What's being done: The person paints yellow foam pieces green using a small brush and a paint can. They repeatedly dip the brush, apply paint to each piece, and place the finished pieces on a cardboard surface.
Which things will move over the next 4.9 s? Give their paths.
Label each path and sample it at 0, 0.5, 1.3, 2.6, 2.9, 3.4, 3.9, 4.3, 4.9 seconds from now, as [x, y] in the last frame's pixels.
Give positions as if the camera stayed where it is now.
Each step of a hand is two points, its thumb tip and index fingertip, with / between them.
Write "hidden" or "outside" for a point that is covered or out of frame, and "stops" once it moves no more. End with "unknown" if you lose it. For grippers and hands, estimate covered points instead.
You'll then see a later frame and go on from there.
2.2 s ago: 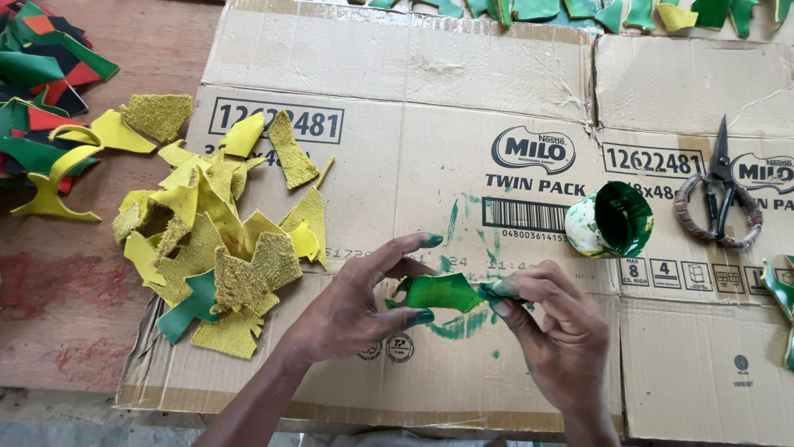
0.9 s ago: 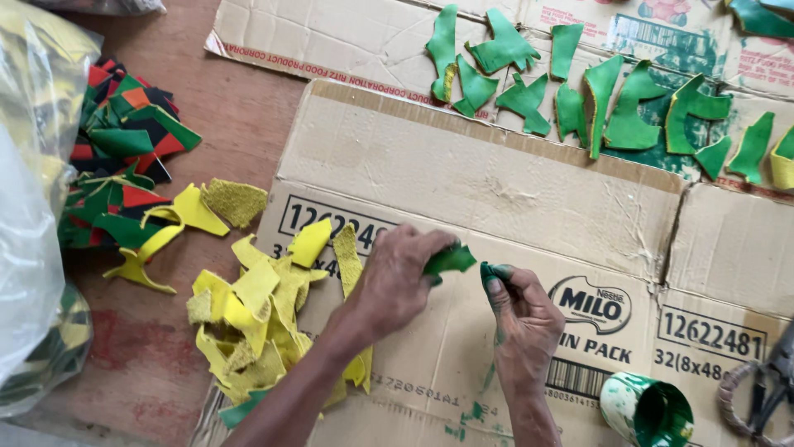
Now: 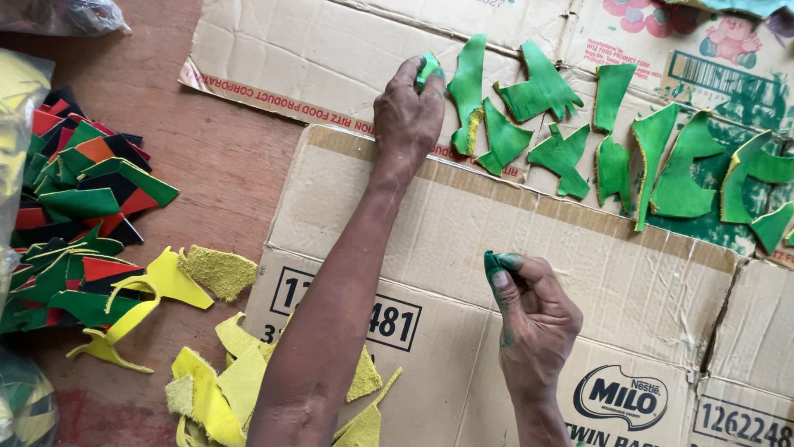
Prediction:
small green paint-soaked dauber: [494, 262] [500, 263] [494, 267] outside outside outside outside outside outside
curled green-painted foam piece: [428, 71] [438, 97] [427, 109] [416, 213] [416, 213] [416, 213] [416, 213] hidden hidden
tapered foam strip: [363, 372] [363, 372] [363, 372] [363, 372] [363, 372] [373, 345] [448, 431] outside outside
left hand: [439, 75]/[424, 62] [424, 112]/[411, 71] [404, 129]/[404, 108] [350, 382]/[341, 342] [366, 376]/[345, 333] [357, 354]/[356, 312] [438, 403]/[438, 403] outside outside
right hand: [496, 274]/[499, 260] [503, 278]/[508, 261] [496, 280]/[499, 265] outside outside outside outside outside outside

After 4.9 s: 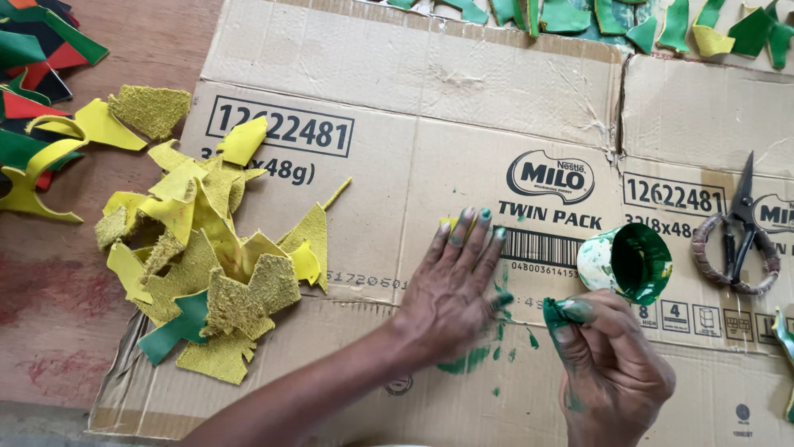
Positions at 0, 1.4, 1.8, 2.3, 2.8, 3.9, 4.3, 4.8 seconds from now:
small green paint-soaked dauber: [557, 313] [572, 325] [536, 309] [519, 296] [517, 302] [525, 313] [586, 293] [531, 304]
tapered foam strip: [449, 228] [479, 265] [484, 264] [487, 279] stops
left hand: [512, 296]/[496, 230] [465, 366]/[494, 336] [468, 337]/[486, 287] [482, 235]/[459, 150] [462, 207]/[434, 104] [475, 306]/[465, 239] [472, 411]/[499, 368] [466, 287]/[460, 271]
right hand: [557, 322]/[571, 309] [574, 340]/[584, 327] [547, 320]/[547, 302] [528, 307]/[528, 293] [521, 311]/[523, 294] [538, 321]/[533, 303] [598, 306]/[605, 287] [542, 310]/[539, 298]

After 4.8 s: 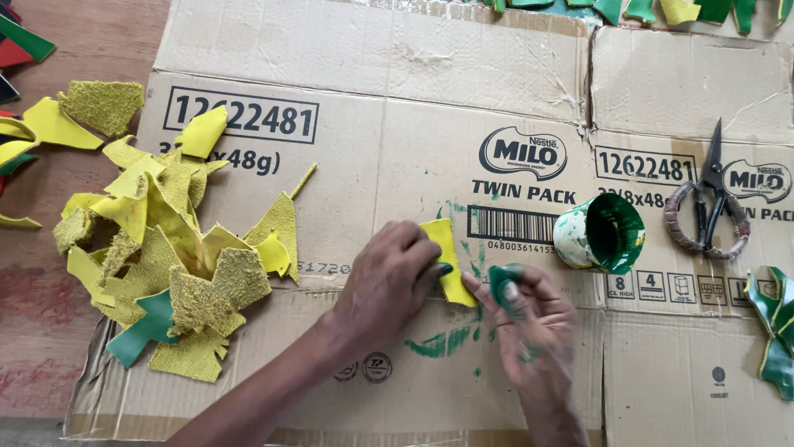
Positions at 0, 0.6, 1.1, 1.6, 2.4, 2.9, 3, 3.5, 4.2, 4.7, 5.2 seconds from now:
small green paint-soaked dauber: [502, 283] [490, 289] [490, 287] [488, 288] [482, 296] [483, 293] [484, 296] [528, 297] [557, 311] [554, 309] [466, 262]
tapered foam strip: [447, 261] [447, 261] [447, 261] [447, 261] [447, 261] [447, 261] [447, 261] [447, 261] [463, 263] [447, 243] [447, 242]
left hand: [439, 271]/[432, 256] [448, 261]/[434, 235] [441, 270]/[434, 235] [441, 266]/[434, 230] [428, 234]/[430, 217] [431, 224]/[419, 187] [422, 198]/[416, 165] [434, 324]/[439, 273] [477, 288]/[459, 215] [499, 387]/[508, 321] [423, 325]/[435, 283]
right hand: [514, 288]/[510, 276] [498, 294]/[495, 279] [497, 293]/[494, 277] [495, 296]/[492, 278] [488, 301]/[482, 285] [492, 301]/[486, 284] [492, 300]/[487, 284] [540, 310]/[541, 290] [574, 320]/[572, 296] [567, 318]/[565, 295] [470, 274]/[470, 258]

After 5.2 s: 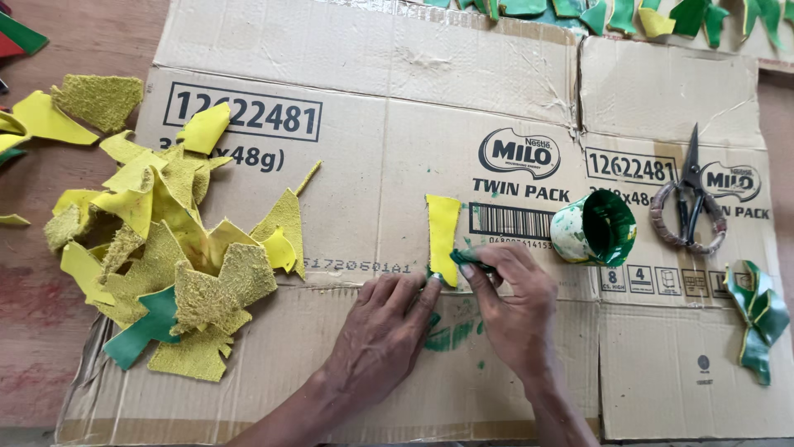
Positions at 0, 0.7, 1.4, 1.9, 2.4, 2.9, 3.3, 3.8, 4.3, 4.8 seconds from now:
small green paint-soaked dauber: [463, 257] [437, 203] [424, 190] [435, 248] [445, 278] [429, 252] [433, 278] [477, 291] [449, 271] [464, 208]
left hand: [421, 320]/[434, 278] [414, 324]/[430, 274] [417, 326]/[433, 276] [419, 328]/[434, 277] [416, 321]/[427, 279] [412, 315]/[415, 288] [407, 311]/[412, 286] [414, 317]/[424, 276] [411, 323]/[427, 277] [408, 325]/[424, 277]
right hand: [466, 269]/[467, 253] [443, 206]/[441, 196] [432, 199]/[433, 189] [441, 240]/[442, 232] [465, 281]/[456, 268] [439, 255]/[434, 248] [452, 275]/[438, 264] [485, 300]/[486, 286] [456, 275]/[453, 264] [471, 221]/[471, 207]

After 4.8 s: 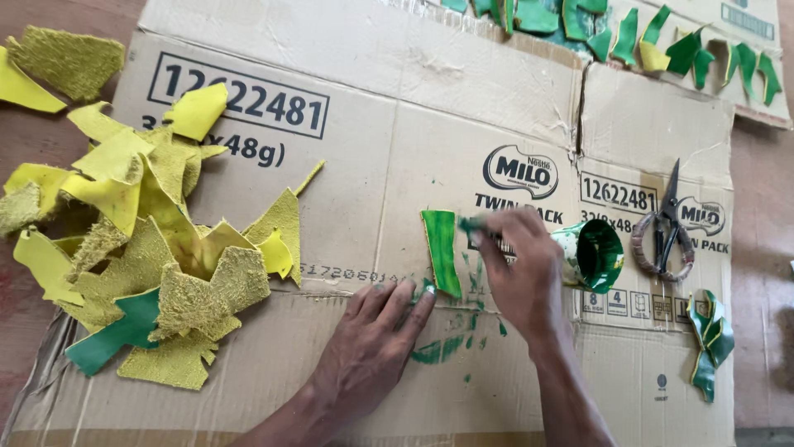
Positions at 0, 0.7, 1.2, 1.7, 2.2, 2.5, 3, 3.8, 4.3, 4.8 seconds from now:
small green paint-soaked dauber: [469, 226] [443, 283] [460, 235] [429, 193] [495, 204] [492, 204] [472, 137] [384, 19] [378, 66] [401, 163]
tapered foam strip: [442, 252] [439, 242] [436, 246] [439, 252] [454, 244] [448, 248] [439, 132] outside outside hidden
triangular yellow foam piece with hooked tail: [275, 235] [275, 235] [275, 235] [275, 235] [275, 235] [275, 235] [275, 235] [275, 235] [275, 235] [316, 213]
left hand: [402, 340]/[422, 294] [404, 336]/[426, 290] [400, 337]/[423, 290] [404, 341]/[426, 294] [463, 242]/[429, 176] [421, 247]/[460, 229] [412, 187]/[406, 164] outside outside [314, 191]/[304, 159]
right hand: [474, 239]/[477, 227] [458, 285]/[452, 272] [468, 242]/[463, 233] [436, 192]/[428, 184] [496, 212]/[502, 197] [499, 213]/[508, 197] [480, 147]/[481, 131] [388, 27]/[389, 15] [385, 72]/[385, 62] [406, 172]/[410, 155]

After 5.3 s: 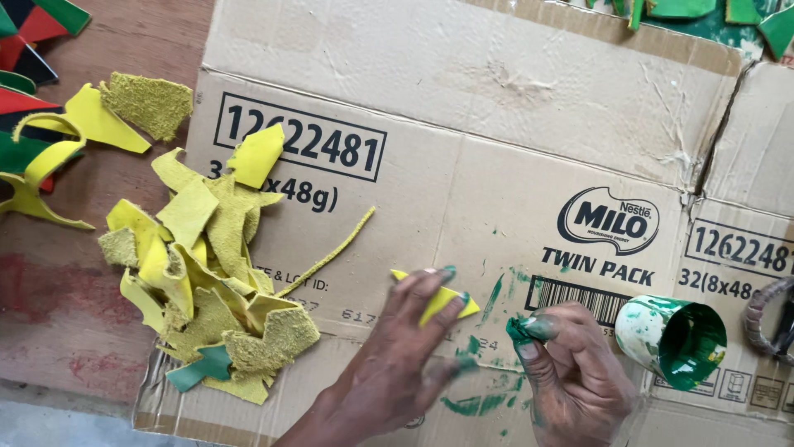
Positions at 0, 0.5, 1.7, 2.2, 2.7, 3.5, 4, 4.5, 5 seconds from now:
small green paint-soaked dauber: [521, 330] [523, 357] [548, 373] [567, 386] [500, 327] [498, 329] [498, 324] stops
triangular yellow foam piece with hooked tail: [440, 302] [476, 336] [441, 375] [468, 344] [449, 334] [451, 349] [452, 356] [458, 346] [456, 360]
left hand: [455, 362]/[457, 297] [477, 356]/[469, 341] [535, 292]/[525, 221] [450, 315]/[467, 282] [443, 393]/[444, 342] [438, 379]/[448, 336] [430, 395]/[448, 357] [438, 398]/[448, 345] [433, 410]/[444, 397]
right hand: [522, 338]/[532, 324] [523, 367]/[530, 352] [555, 393]/[565, 364] [581, 405]/[585, 377] [505, 332]/[507, 316] [503, 337]/[503, 319] [502, 333]/[502, 315] stops

